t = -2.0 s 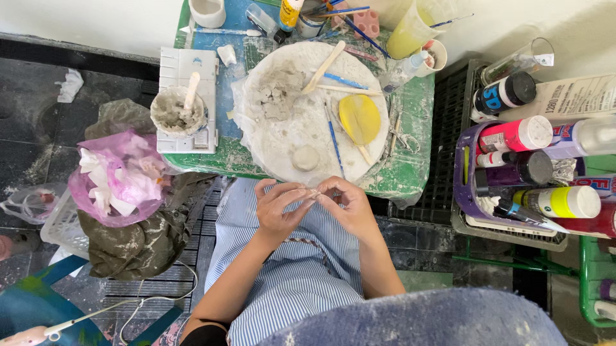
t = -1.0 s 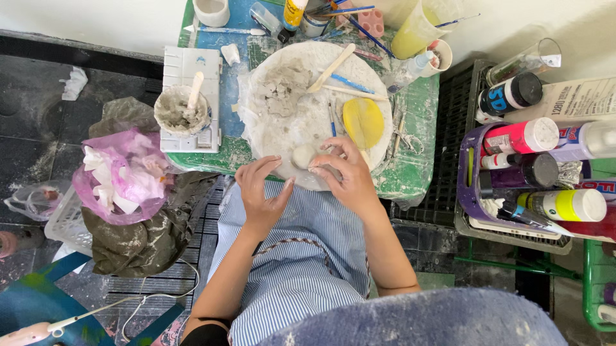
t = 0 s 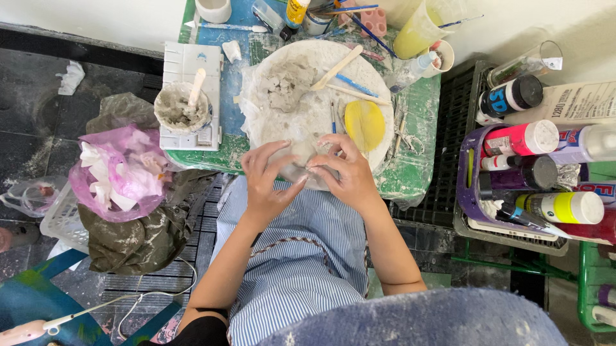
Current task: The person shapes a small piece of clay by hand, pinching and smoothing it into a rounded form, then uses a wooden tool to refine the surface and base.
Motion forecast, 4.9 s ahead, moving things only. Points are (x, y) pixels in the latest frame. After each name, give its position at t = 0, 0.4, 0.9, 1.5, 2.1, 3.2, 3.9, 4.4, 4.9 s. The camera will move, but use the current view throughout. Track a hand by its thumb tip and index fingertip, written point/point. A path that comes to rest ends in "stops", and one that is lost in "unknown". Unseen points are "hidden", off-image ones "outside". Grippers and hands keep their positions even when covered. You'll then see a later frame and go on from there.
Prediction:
small pinch of grey clay: hidden hidden hidden hidden (305, 177) (300, 168) (295, 162) hidden hidden
left hand: (306, 177)/(294, 156) (307, 177)/(301, 166) (299, 177)/(294, 168) (298, 176)/(291, 166) (307, 184)/(300, 175) (297, 175)/(285, 146) (293, 169)/(291, 155) (295, 173)/(285, 149) (293, 164)/(272, 129)
right hand: (312, 170)/(312, 163) (313, 170)/(313, 164) (332, 146)/(333, 141) (297, 100)/(300, 95) (313, 182)/(312, 174) (306, 172)/(306, 162) (304, 164)/(309, 145) (314, 159)/(315, 145) (296, 160)/(297, 132)

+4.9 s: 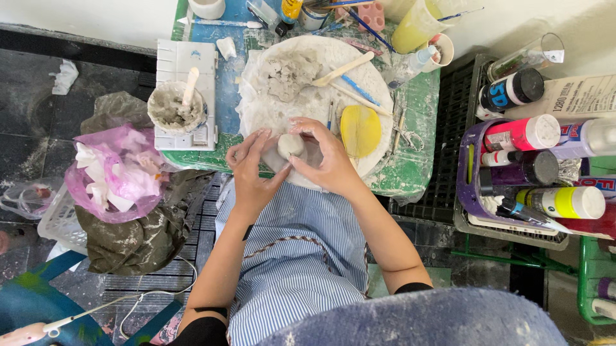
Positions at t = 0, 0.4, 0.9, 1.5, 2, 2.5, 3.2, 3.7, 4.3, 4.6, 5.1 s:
left hand: (290, 164)/(268, 130) (293, 166)/(273, 136) (299, 169)/(275, 142) (300, 171)/(276, 146) (302, 172)/(275, 147) (300, 175)/(277, 147) (303, 171)/(280, 147) (303, 175)/(291, 153) (303, 171)/(280, 148) (304, 179)/(292, 162) (312, 178)/(295, 158)
right hand: (293, 160)/(293, 132) (297, 167)/(298, 136) (294, 160)/(289, 128) (300, 164)/(291, 127) (308, 158)/(296, 124) (297, 164)/(285, 123) (299, 151)/(289, 116) (306, 159)/(298, 125) (304, 158)/(298, 120) (316, 139)/(311, 118) (315, 147)/(308, 128)

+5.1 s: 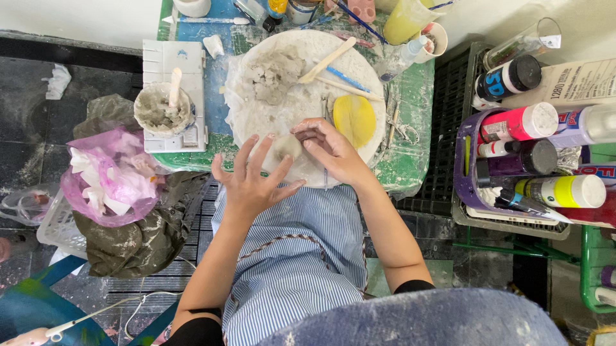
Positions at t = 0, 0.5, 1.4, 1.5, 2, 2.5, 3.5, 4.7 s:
rounded grey clay form: (287, 148) (281, 145) (281, 142) (280, 141) (280, 141) (280, 141) (287, 146) (302, 184)
left hand: (306, 177)/(287, 158) (288, 170)/(264, 135) (283, 155)/(261, 119) (283, 154)/(261, 117) (276, 156)/(264, 122) (273, 158)/(260, 114) (286, 166)/(286, 129) (311, 204)/(301, 163)
right hand: (307, 145)/(300, 126) (292, 161)/(288, 126) (297, 150)/(287, 126) (297, 149)/(287, 126) (296, 149)/(288, 125) (296, 152)/(291, 121) (290, 93)/(288, 67) (301, 213)/(309, 169)

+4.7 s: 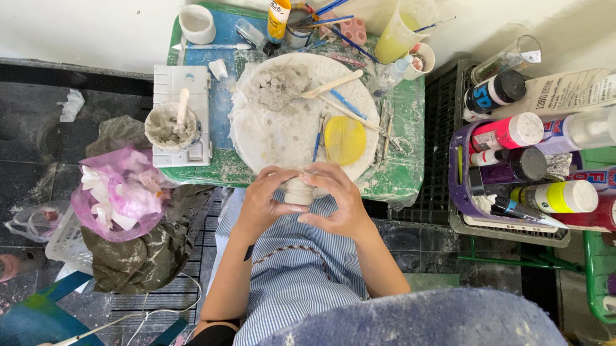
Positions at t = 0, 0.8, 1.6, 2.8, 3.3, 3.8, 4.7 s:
rounded grey clay form: (298, 191) (305, 197) (305, 196) (314, 196) (314, 195) (316, 200) (307, 209)
left hand: (308, 210)/(297, 172) (309, 211)/(300, 179) (307, 208)/(301, 180) (305, 202)/(306, 196) (301, 203)/(305, 196) (311, 207)/(315, 205) (322, 221)/(302, 194)
right hand: (298, 219)/(305, 176) (306, 219)/(312, 190) (327, 203)/(329, 180) (320, 196)/(314, 169) (319, 201)/(315, 165) (327, 205)/(319, 166) (327, 212)/(315, 199)

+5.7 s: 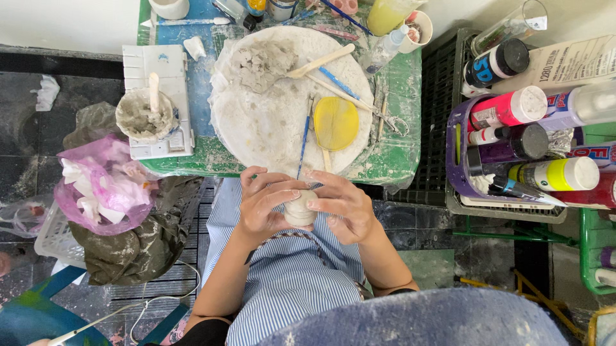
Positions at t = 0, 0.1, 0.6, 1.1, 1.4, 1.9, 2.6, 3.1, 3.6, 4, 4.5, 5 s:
rounded grey clay form: (300, 209) (300, 209) (302, 208) (304, 210) (303, 211) (304, 210) (307, 207) (296, 208) (280, 197) (282, 197) (288, 188) (281, 188)
left hand: (316, 226)/(296, 192) (316, 226)/(296, 192) (317, 227)/(297, 193) (306, 221)/(298, 203) (315, 221)/(290, 200) (308, 220)/(294, 211) (311, 213)/(306, 212) (314, 229)/(282, 187) (288, 219)/(282, 178) (289, 215)/(272, 185) (295, 190)/(267, 177) (302, 210)/(252, 166)
right hand: (329, 211)/(313, 200) (329, 211)/(311, 203) (328, 215)/(312, 203) (335, 209)/(318, 196) (335, 210)/(318, 200) (333, 198)/(321, 186) (326, 201)/(316, 180) (331, 204)/(321, 180) (308, 206)/(301, 177) (294, 211)/(300, 167) (290, 211)/(318, 172) (304, 202)/(306, 181)

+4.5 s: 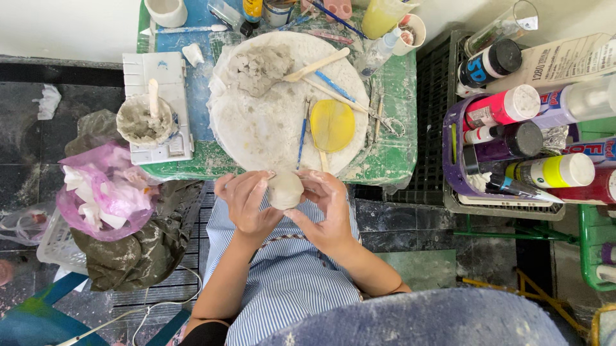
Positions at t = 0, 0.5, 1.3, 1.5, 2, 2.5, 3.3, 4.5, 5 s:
rounded grey clay form: (285, 190) (278, 190) (276, 191) (278, 190) (268, 177) (260, 179) (275, 164) (264, 150) hidden
left hand: (292, 192)/(264, 179) (299, 211)/(248, 169) (282, 220)/(262, 167) (290, 219)/(266, 173) (288, 199)/(257, 165) (273, 203)/(247, 162) (295, 179)/(277, 154) (267, 174)/(240, 145) (268, 143)/(265, 123)
right hand: (288, 213)/(315, 173) (301, 203)/(303, 183) (305, 197)/(314, 187) (310, 191)/(318, 182) (302, 180)/(305, 168) (310, 179)/(316, 171) (313, 161)/(316, 150) (274, 66)/(277, 60) (281, 137)/(287, 129)

